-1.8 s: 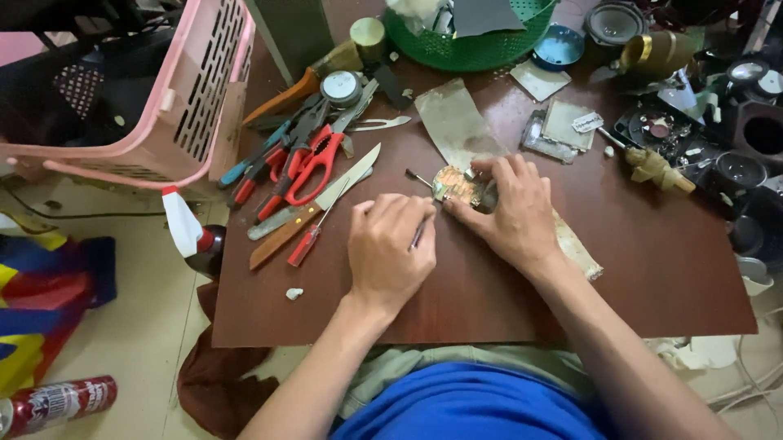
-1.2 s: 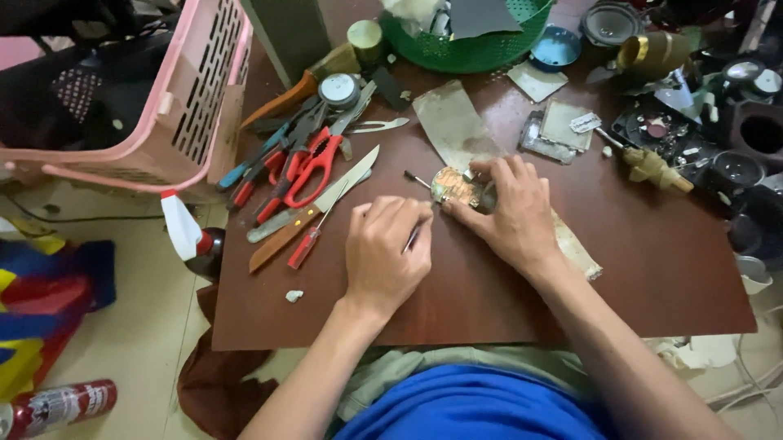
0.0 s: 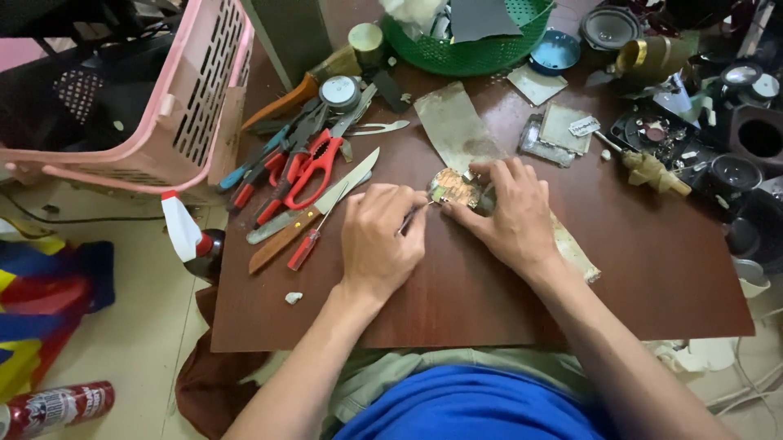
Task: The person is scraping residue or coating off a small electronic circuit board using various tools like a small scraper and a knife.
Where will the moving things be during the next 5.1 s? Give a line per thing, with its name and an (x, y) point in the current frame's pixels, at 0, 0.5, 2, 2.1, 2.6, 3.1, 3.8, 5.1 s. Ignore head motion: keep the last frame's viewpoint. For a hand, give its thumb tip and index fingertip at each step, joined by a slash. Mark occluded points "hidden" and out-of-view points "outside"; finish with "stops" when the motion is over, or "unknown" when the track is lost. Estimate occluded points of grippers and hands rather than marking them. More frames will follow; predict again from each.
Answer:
metal tweezers scraper: (410, 219) (427, 230) (433, 233) (424, 223) (418, 225) (412, 236) (411, 231) (431, 241)
left hand: (422, 208)/(424, 209) (438, 217)/(442, 216) (443, 221)/(447, 221) (434, 211)/(436, 211) (427, 214)/(431, 213) (421, 226)/(426, 225) (420, 221)/(424, 220) (437, 221)/(445, 220)
right hand: (449, 209)/(474, 171) (451, 207)/(473, 173) (455, 215)/(470, 174) (450, 210)/(472, 177) (453, 206)/(474, 185) (453, 205)/(475, 187) (457, 203)/(474, 187) (463, 200)/(477, 187)

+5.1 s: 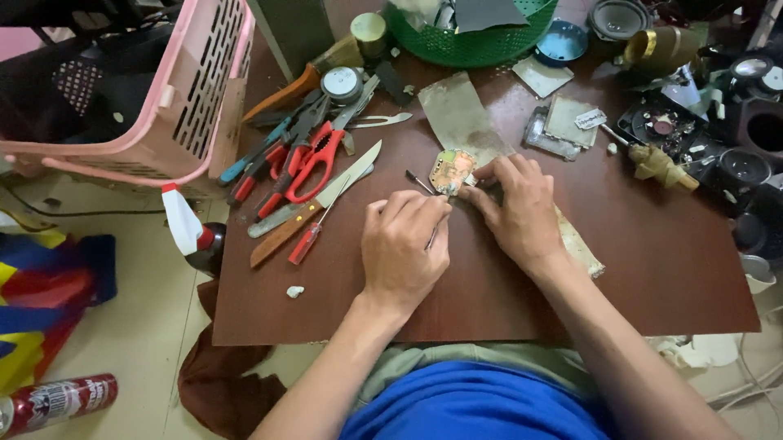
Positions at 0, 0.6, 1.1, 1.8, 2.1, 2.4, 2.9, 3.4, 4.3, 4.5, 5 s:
metal tweezers scraper: (433, 235) (430, 219) (438, 207) (430, 211) (427, 187) (445, 188) (440, 190) (424, 170) (403, 123) stops
thin black-tipped swab: (420, 182) (420, 182) (420, 182) (420, 182) hidden hidden hidden hidden (425, 187) (417, 193) (426, 217)
left hand: (440, 214)/(448, 213) (438, 207)/(444, 207) (455, 200)/(458, 198) (446, 200)/(451, 198) (441, 176)/(442, 175) (459, 180)/(462, 178) (454, 179)/(455, 176) (446, 163)/(443, 163) (400, 196)/(419, 180) (402, 203)/(403, 196) (362, 180)/(354, 167)
right hand: (466, 193)/(480, 180) (465, 194)/(481, 179) (467, 192)/(481, 179) (465, 194)/(479, 179) (467, 193)/(480, 179) (469, 192)/(480, 179) (470, 191)/(480, 180) (466, 190)/(479, 179) (455, 191)/(487, 147) stops

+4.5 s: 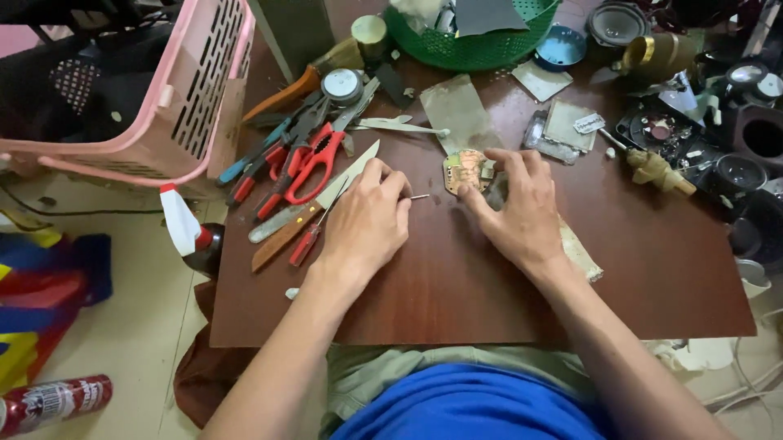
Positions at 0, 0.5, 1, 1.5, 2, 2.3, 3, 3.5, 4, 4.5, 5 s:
small round circuit board: (465, 172) (464, 173) (466, 172) (467, 178) (467, 178) (467, 178) (467, 178) (467, 178) (463, 188) (455, 190) (476, 172)
wooden-handled knife: (314, 205) (305, 216) (348, 179) (400, 150) (397, 157) (403, 148) (411, 141) (393, 193) (330, 208) (353, 210) (341, 215)
thin black-tipped swab: (418, 197) (457, 231) stops
left hand: (402, 206)/(404, 199) (363, 182)/(355, 169) (414, 181)/(438, 166) (459, 198)/(440, 203) (467, 241)/(462, 217) (452, 224)/(466, 207) (465, 219)/(479, 208) (463, 187)/(456, 180) (411, 179)/(419, 176) (435, 199)/(429, 195) (429, 192)/(422, 187)
right hand: (460, 191)/(488, 152) (464, 189)/(488, 155) (474, 180)/(488, 149) (495, 172)/(491, 179) (495, 172)/(491, 181) (502, 165)/(497, 179) (508, 162)/(503, 176) (491, 173)/(486, 185) (442, 221)/(472, 161) (443, 221)/(476, 169) (464, 197)/(501, 167)

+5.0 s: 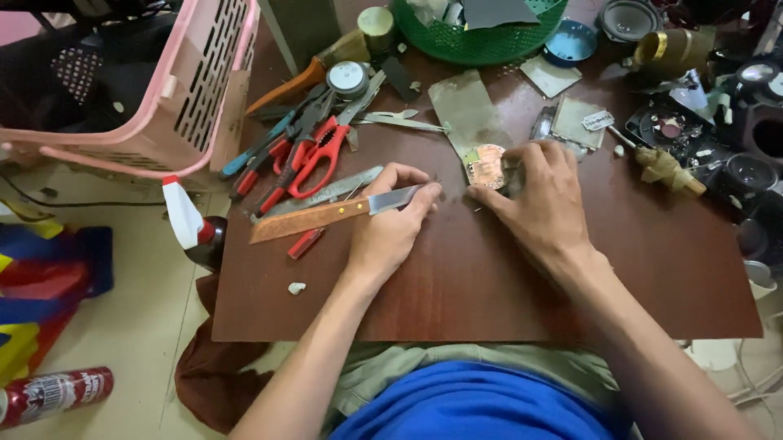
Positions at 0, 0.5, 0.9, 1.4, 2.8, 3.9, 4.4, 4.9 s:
small round circuit board: (486, 167) (475, 183) stops
wooden-handled knife: (347, 209) (378, 196) (404, 213) (414, 232) (415, 229) (412, 227) (413, 232) (414, 233)
left hand: (437, 187)/(429, 182) (459, 190)/(455, 183) (464, 195)/(463, 196) (462, 200)/(458, 197) stops
right hand: (471, 193)/(509, 163) (461, 207)/(481, 171) stops

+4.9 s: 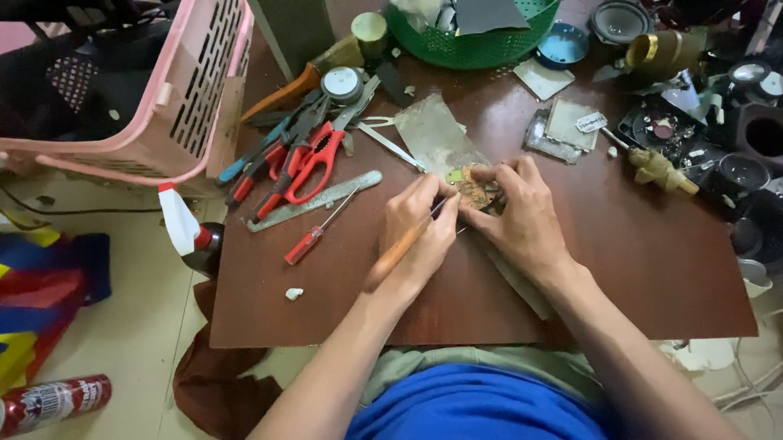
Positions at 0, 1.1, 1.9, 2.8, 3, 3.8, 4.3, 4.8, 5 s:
wooden-handled knife: (410, 237) (398, 220) (401, 228) (391, 203) (401, 186) (389, 171) (400, 174) (394, 171) (407, 174)
left hand: (454, 198)/(451, 197) (453, 199)/(452, 195) (450, 204)/(453, 198) (456, 201)/(460, 197) (462, 202)/(468, 198) (460, 199)/(463, 195) (466, 193)/(470, 189) (464, 200)/(464, 196) (467, 198)/(471, 194)

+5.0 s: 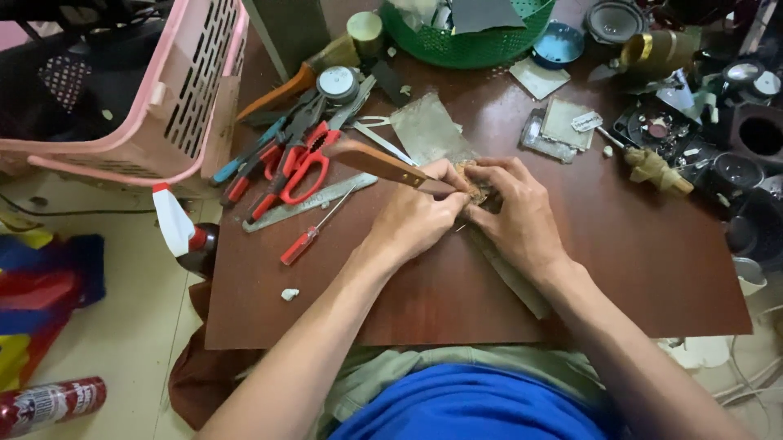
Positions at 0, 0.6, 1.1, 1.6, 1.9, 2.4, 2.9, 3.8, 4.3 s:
small round circuit board: (471, 182) (468, 178) (458, 175) (452, 178) (448, 180) stops
wooden-handled knife: (404, 174) (345, 189) (342, 193) (360, 199) (351, 204) (345, 181) (352, 159) (353, 147) (367, 151)
left hand: (464, 198)/(468, 194) (444, 183)/(435, 179) (436, 178)/(428, 177) (435, 188)/(431, 185) (422, 195)/(419, 191) (433, 194)/(431, 188) (430, 193)/(431, 188) (432, 192)/(433, 182) (441, 188)/(441, 184)
right hand: (464, 210)/(468, 170) (455, 206)/(478, 164) (449, 207)/(479, 163) stops

